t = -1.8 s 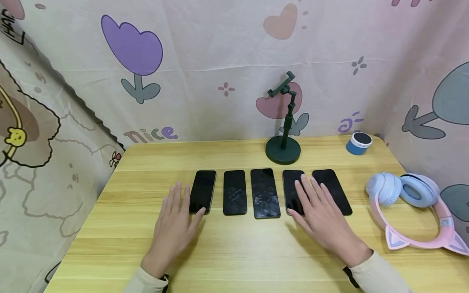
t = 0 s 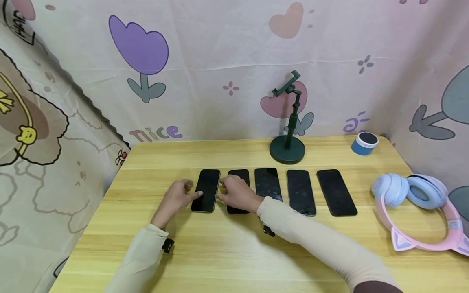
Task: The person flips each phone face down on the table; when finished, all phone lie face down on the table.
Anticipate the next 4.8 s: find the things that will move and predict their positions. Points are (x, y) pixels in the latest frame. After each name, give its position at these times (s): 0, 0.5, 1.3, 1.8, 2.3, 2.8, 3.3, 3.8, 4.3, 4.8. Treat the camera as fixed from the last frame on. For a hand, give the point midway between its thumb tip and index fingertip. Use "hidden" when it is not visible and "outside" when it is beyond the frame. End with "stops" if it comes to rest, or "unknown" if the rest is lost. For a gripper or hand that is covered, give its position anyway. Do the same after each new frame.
left hand: (191, 189) (194, 190) (192, 191) (188, 191) (186, 190) (188, 186) (189, 185) (195, 186) (199, 187) (202, 191)
right hand: (213, 194) (209, 196) (206, 197) (206, 197) (202, 193) (200, 190) (199, 188) (197, 186) (199, 187) (202, 187)

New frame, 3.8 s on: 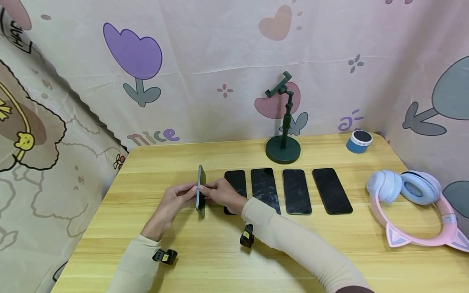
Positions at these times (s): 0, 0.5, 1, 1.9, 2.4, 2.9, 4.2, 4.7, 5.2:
left hand: (191, 187) (195, 189) (198, 192) (192, 197) (189, 198) (187, 197) (218, 198) (221, 196) (220, 194)
right hand: (193, 188) (195, 189) (198, 189) (202, 197) (204, 198) (206, 203) (240, 196) stops

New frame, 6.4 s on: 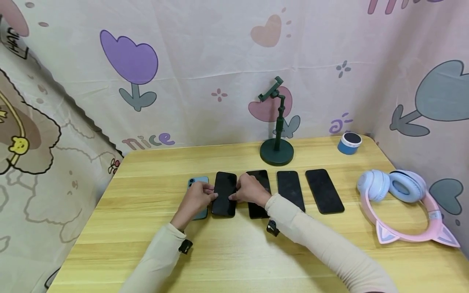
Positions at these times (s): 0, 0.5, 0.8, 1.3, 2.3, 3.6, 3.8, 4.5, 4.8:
left hand: (211, 194) (206, 193) (206, 191) (208, 189) (219, 193) (223, 207) (222, 208) (224, 205) (230, 199)
right hand: (228, 201) (223, 201) (217, 200) (213, 198) (218, 190) (225, 198) (225, 200) (230, 197) (242, 190)

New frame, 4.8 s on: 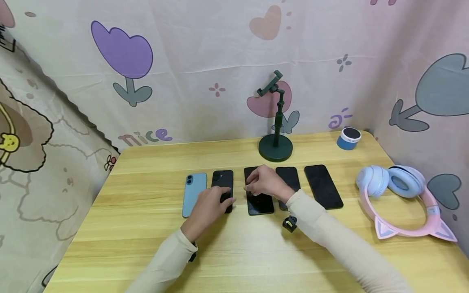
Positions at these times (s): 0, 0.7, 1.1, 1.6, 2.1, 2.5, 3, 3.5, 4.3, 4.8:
black smartphone with round camera module: (259, 190) (259, 190) (258, 190) (258, 190) (258, 189) (257, 189) (254, 189) (249, 190) (245, 191) (244, 191)
left hand: (229, 196) (241, 196) (244, 195) (243, 194) (245, 192) (243, 186) (239, 185) (235, 184) (234, 184) (238, 184)
right hand: (241, 187) (266, 185) (261, 188) (263, 188) (264, 187) (263, 187) (256, 191) (249, 190) (244, 192) (241, 191)

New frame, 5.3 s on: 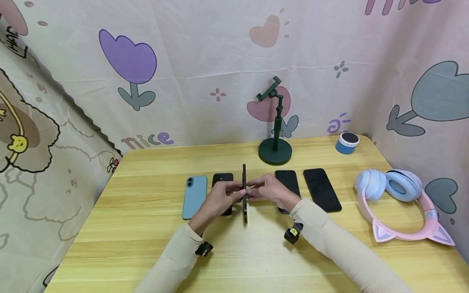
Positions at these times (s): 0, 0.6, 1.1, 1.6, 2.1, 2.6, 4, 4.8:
left hand: (241, 189) (247, 198) (251, 207) (252, 207) (254, 209) (255, 209) (273, 198) (277, 201)
right hand: (242, 190) (248, 187) (253, 185) (255, 186) (258, 187) (260, 188) (293, 192) (293, 195)

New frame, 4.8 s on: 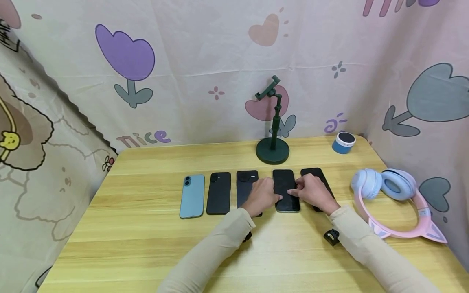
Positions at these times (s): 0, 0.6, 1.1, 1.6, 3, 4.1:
light blue smartphone: (287, 190) (286, 191) (286, 190) (284, 190) (273, 193) (277, 191)
left hand: (275, 200) (275, 198) (276, 193) (271, 191) (265, 191) (275, 191)
right hand: (291, 194) (291, 195) (292, 195) (285, 193) (272, 192) (273, 186)

